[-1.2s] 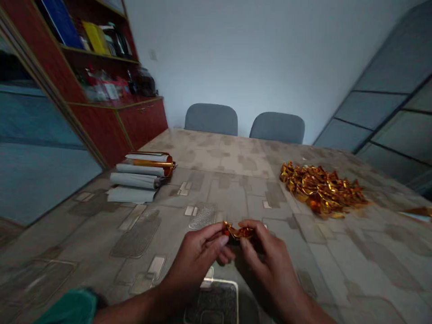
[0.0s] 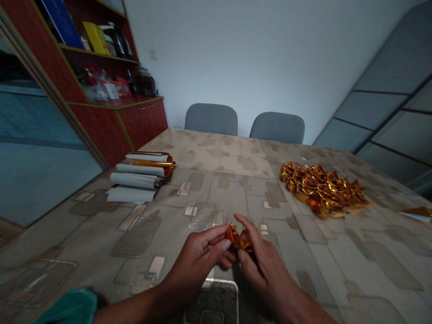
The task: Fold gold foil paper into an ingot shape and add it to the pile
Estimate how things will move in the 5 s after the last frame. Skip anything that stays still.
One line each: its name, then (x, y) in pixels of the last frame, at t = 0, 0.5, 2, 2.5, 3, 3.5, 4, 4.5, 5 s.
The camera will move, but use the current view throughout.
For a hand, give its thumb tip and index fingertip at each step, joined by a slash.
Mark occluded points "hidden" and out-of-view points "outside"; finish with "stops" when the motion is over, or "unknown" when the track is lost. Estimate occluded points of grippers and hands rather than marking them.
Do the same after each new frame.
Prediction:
gold foil paper ingot: (238, 238) (234, 231) (237, 239) (237, 241) (235, 233) (230, 227) (232, 232) stops
left hand: (234, 241)/(244, 235) (230, 235)/(233, 224) (234, 240)/(240, 229) (233, 240)/(230, 235) (228, 229)/(225, 222) (224, 221)/(223, 217) (230, 229)/(228, 229) (234, 235)/(229, 227) (236, 239)/(229, 230)
right hand: (237, 250)/(231, 218) (238, 250)/(237, 217) (242, 237)/(228, 236) (247, 234)/(234, 234) (249, 228)/(230, 234) (236, 249)/(232, 226) (239, 240)/(237, 248) (234, 247)/(236, 246) (243, 242)/(245, 257)

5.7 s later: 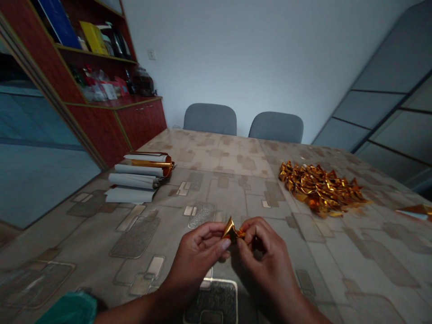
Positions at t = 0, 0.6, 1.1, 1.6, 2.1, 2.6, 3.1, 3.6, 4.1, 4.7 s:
gold foil paper ingot: (232, 230) (233, 229) (233, 232) (234, 231) (236, 233) (235, 231) (235, 232) (234, 233) (231, 237) (232, 249)
left hand: (238, 241)/(231, 232) (233, 236)/(228, 227) (234, 236)/(231, 236) (233, 236)/(229, 235) (230, 233)/(228, 229) (227, 231)/(224, 224) (227, 234)/(233, 230) (227, 231)/(228, 224) (225, 229)/(229, 226) (228, 238)/(227, 234)
right hand: (243, 239)/(249, 253) (244, 240)/(249, 253) (237, 244)/(245, 255) (238, 240)/(250, 252) (238, 244)/(239, 239) (238, 246)/(241, 234) (239, 240)/(238, 235) (235, 243)/(238, 242) (231, 258)/(239, 242) (237, 246)/(235, 241)

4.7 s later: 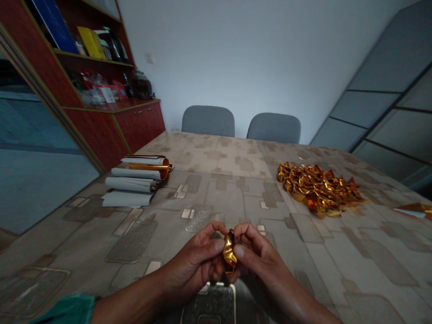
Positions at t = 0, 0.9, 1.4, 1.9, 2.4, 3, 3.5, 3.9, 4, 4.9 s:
gold foil paper ingot: (230, 252) (230, 256) (231, 252) (233, 241) (233, 243) (231, 247) (231, 240) (232, 242) (232, 242) (227, 244)
left hand: (226, 241)/(225, 236) (228, 243)/(230, 237) (226, 240)/(226, 241) (230, 254)/(231, 237) (226, 249)/(231, 237) (223, 244)/(230, 237) (225, 247)/(227, 230) (225, 240)/(227, 231) stops
right hand: (234, 248)/(233, 244) (239, 242)/(236, 250) (235, 243)/(233, 246) (240, 238)/(240, 242) (240, 244)/(237, 242) (236, 254)/(233, 258) (236, 247)/(238, 252) (232, 253)/(229, 255) (231, 253)/(229, 257) (224, 260)/(218, 250)

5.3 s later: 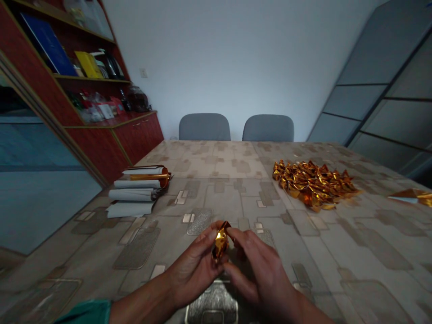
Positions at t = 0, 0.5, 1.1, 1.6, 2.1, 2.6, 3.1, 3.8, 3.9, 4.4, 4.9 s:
gold foil paper ingot: (221, 243) (223, 242) (227, 241) (229, 241) (229, 233) (230, 233) (232, 236) (228, 234) (229, 234) (235, 240) (231, 235)
left hand: (219, 233)/(222, 225) (221, 232)/(224, 226) (222, 233)/(221, 225) (225, 235)/(224, 236) (230, 249)/(232, 224) (217, 227)/(233, 233) (227, 239)/(231, 253) (225, 239)/(229, 258) (226, 239)/(229, 260) (228, 240)/(240, 232) (227, 235)/(239, 234)
right hand: (225, 261)/(222, 237) (230, 241)/(227, 224) (236, 233)/(230, 222) (231, 240)/(237, 241) (238, 230)/(237, 231) (233, 239)/(235, 230) (230, 246)/(233, 238) (236, 240)/(240, 249) (236, 241)/(238, 251) (233, 245)/(240, 251) (235, 242)/(231, 249)

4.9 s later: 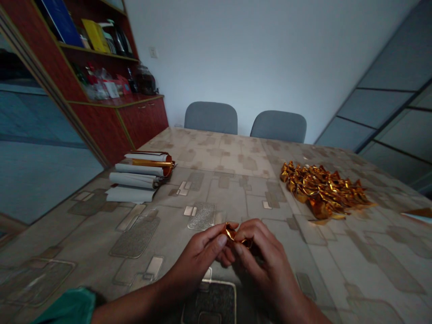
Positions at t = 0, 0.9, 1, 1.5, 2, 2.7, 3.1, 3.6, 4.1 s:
left hand: (231, 235)/(242, 234) (227, 230)/(232, 227) (227, 231)/(233, 229) (228, 234)/(232, 228) (229, 234)/(225, 224) (233, 246)/(226, 237) (230, 238)/(227, 227) stops
right hand: (239, 243)/(235, 250) (229, 253)/(229, 243) (229, 252)/(228, 248) (229, 249)/(225, 248) (238, 239)/(238, 231) (234, 235)/(234, 237) (242, 232)/(236, 232) (238, 233)/(236, 233) (233, 241)/(237, 238)

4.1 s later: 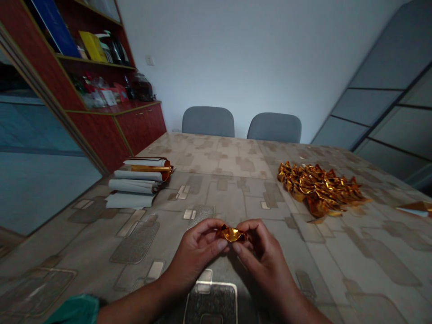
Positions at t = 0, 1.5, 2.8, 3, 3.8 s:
gold foil paper ingot: (232, 234) (229, 229) (233, 240) (234, 244) (267, 205)
left hand: (229, 240)/(226, 229) (225, 231)/(228, 223) (230, 248)/(229, 237) (230, 251)/(230, 243) (222, 233)/(226, 222)
right hand: (233, 242)/(237, 239) (235, 247)/(238, 235) (238, 250)/(237, 240) (240, 251)/(237, 245) (268, 211)/(267, 208)

